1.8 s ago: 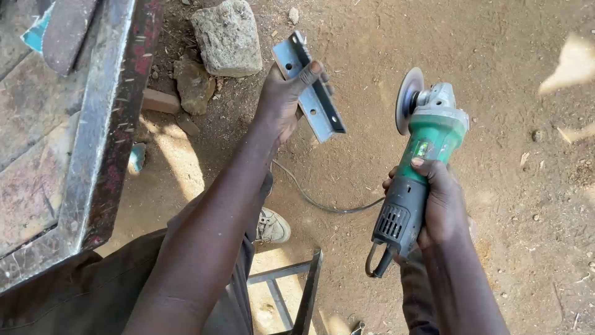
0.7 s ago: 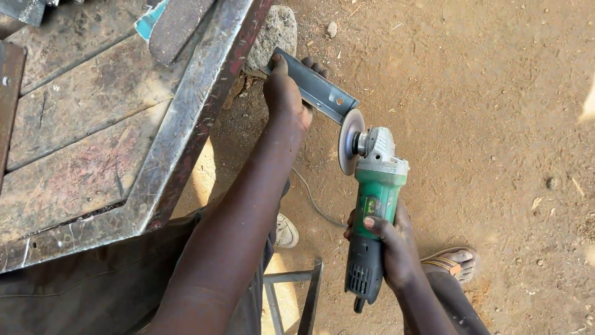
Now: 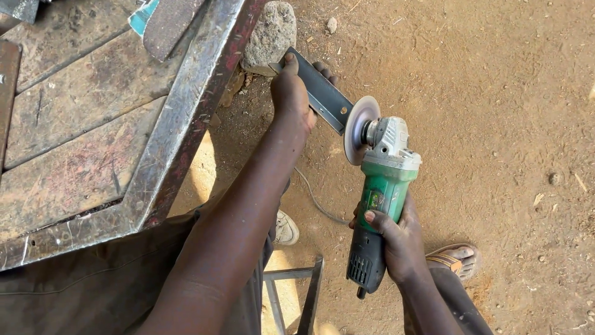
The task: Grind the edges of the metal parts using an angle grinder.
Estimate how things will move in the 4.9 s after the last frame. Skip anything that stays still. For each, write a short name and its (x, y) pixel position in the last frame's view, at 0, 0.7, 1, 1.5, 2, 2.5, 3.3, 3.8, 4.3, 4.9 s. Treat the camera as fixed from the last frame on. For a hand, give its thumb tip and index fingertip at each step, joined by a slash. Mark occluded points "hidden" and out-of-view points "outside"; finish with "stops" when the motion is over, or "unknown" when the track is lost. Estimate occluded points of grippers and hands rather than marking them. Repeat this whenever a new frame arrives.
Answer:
green angle grinder: (381, 194) (378, 200) (386, 196) (411, 187) (402, 198) (387, 202) (396, 199) (406, 195) (408, 191) (414, 192)
steel angle bracket with holes: (318, 91) (314, 91) (308, 81) (316, 90) (318, 85) (315, 86) (318, 87) (314, 82) (318, 80) (326, 88)
left hand: (289, 57)/(313, 61) (282, 61)/(301, 62) (272, 48)/(301, 51) (287, 54)/(311, 61) (283, 45)/(300, 43) (283, 42)/(301, 44) (291, 41)/(310, 45) (284, 36)/(301, 50) (321, 45)/(303, 51) (332, 55)/(312, 59)
right hand: (369, 216)/(378, 190) (367, 222)/(373, 199) (376, 218)/(384, 191) (386, 208)/(418, 196) (396, 220)/(383, 204) (383, 225)/(366, 211) (385, 225)/(390, 197) (397, 215)/(403, 195) (392, 212)/(408, 194) (396, 209)/(414, 198)

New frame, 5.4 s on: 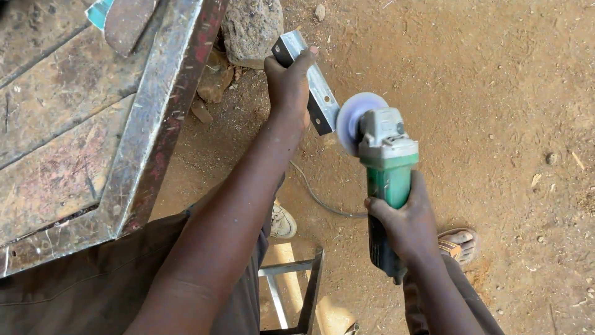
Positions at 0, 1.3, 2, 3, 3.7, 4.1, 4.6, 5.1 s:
green angle grinder: (387, 181) (385, 190) (380, 191) (398, 188) (390, 193) (390, 189) (403, 175) (415, 175)
steel angle bracket with holes: (308, 83) (315, 79) (309, 77) (319, 69) (315, 69) (319, 63) (327, 80) (329, 83)
left hand: (313, 51)/(294, 56) (316, 46)/(299, 53) (301, 46)/(286, 57) (306, 34)/(305, 34) (296, 35)/(300, 39) (308, 44)/(306, 47) (323, 52)/(317, 52) (321, 56)/(317, 58)
right hand: (371, 202)/(390, 185) (392, 201)/(366, 192) (380, 206)/(361, 202) (423, 205)/(375, 193) (407, 206)/(371, 196) (389, 200)/(378, 191) (382, 197)/(414, 188) (391, 194)/(423, 188)

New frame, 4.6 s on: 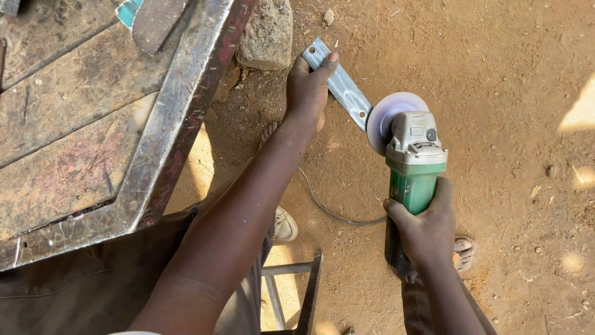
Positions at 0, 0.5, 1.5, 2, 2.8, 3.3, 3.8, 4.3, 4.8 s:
green angle grinder: (410, 182) (422, 182) (417, 188) (431, 181) (438, 178) (430, 174) (436, 186) (353, 333) hidden
steel angle bracket with holes: (338, 85) (340, 88) (339, 87) (327, 186) hidden hidden hidden hidden hidden
steel angle bracket with holes: hidden hidden hidden outside outside outside (335, 184) (277, 242) (253, 246)
left hand: (336, 58)/(331, 57) (334, 61)/(330, 63) (327, 58)/(326, 62) (334, 154)/(340, 133) outside outside (261, 274)/(313, 136) (261, 236)/(271, 225) (233, 242)/(246, 240)
right hand: (388, 202)/(420, 195) (398, 200)/(430, 196) (398, 200)/(421, 192) (434, 171)/(424, 164) (444, 167)/(428, 154) (437, 162)/(422, 161) (433, 186)/(425, 176) outside/(352, 322) outside

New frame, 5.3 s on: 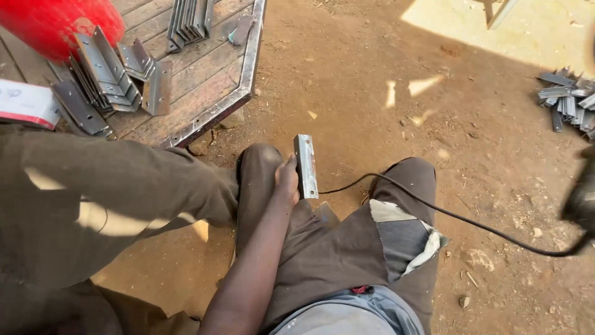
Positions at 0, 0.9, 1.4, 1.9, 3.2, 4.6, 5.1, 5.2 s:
green angle grinder: (583, 191) (412, 206) (406, 205) (404, 205) (424, 210) (418, 209) (425, 212) (424, 211)
steel angle bracket with holes: (306, 167) (340, 194) (346, 197) (347, 200) (356, 191) (361, 189) (362, 183) (363, 185)
left hand: (298, 154)/(302, 154) (328, 177)/(336, 177) (335, 176)/(343, 182) (341, 178)/(348, 190) (346, 174)/(346, 189) (359, 190)/(362, 182) (362, 177)/(365, 170) (363, 177)/(368, 171)
right hand: (535, 153)/(543, 150) (397, 226)/(421, 206) (391, 217)/(413, 204) (388, 220)/(415, 207) (412, 223)/(424, 201) (402, 221)/(430, 214) (411, 223)/(436, 216) (412, 221)/(436, 215)

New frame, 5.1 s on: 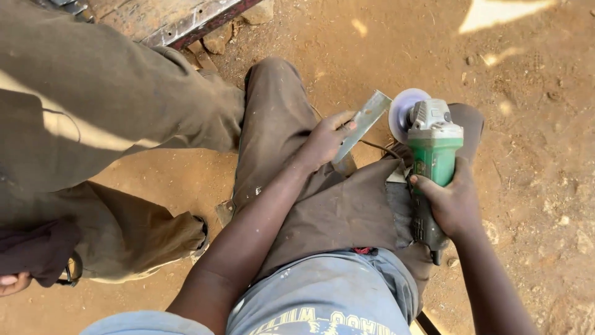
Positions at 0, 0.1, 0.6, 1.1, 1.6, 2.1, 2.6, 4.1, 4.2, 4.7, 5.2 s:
green angle grinder: (432, 165) (431, 163) (428, 163) (427, 159) (422, 139) (399, 146) (413, 150) (401, 142) (408, 138) (432, 142) (421, 143)
steel angle bracket with holes: (362, 126) (363, 128) (359, 128) (316, 103) (315, 45) (309, 41) (311, 39) (331, 26) (331, 26) (340, 20) (341, 32)
left hand: (363, 120)/(367, 110) (365, 120)/(370, 111) (353, 127)/(360, 122) (304, 83)/(311, 76) (286, 18)/(300, 14) outside (284, 0)/(289, 11) outside outside outside/(327, 4) outside/(332, 18)
right hand: (415, 177)/(444, 168) (416, 175)/(444, 168) (410, 174)/(439, 165) (411, 173)/(435, 165) (396, 160)/(430, 148) (381, 163)/(414, 147) (385, 165)/(412, 152) (383, 156)/(405, 142) (389, 151)/(412, 141) (407, 159)/(440, 147) (400, 160)/(433, 146)

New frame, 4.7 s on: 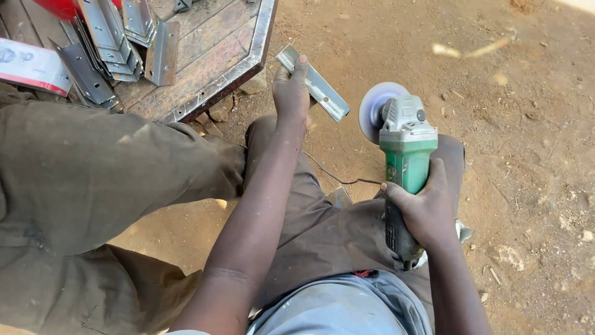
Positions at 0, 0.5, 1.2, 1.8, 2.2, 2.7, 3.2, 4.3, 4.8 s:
green angle grinder: (405, 167) (396, 170) (399, 176) (386, 181) (419, 165) (372, 140) (382, 79) (368, 81) (370, 78)
steel angle bracket with holes: (313, 84) (316, 93) (322, 93) (310, 91) (308, 67) (318, 55) (314, 37) (320, 31) (319, 36)
left hand: (302, 58)/(301, 75) (311, 66)/(307, 83) (314, 67)/(317, 74) (299, 66)/(299, 82) (294, 53)/(298, 46) (303, 44)/(301, 33) (297, 12)/(297, 21) (315, 3)/(312, 14) (311, 10)/(309, 18)
right hand: (386, 185)/(414, 172) (380, 186)/(408, 171) (379, 191)/(410, 179) (371, 199)/(399, 182) (412, 175)/(403, 170) (380, 142)/(357, 139) (387, 78)/(369, 81) (373, 78)/(357, 85) (374, 76)/(360, 83)

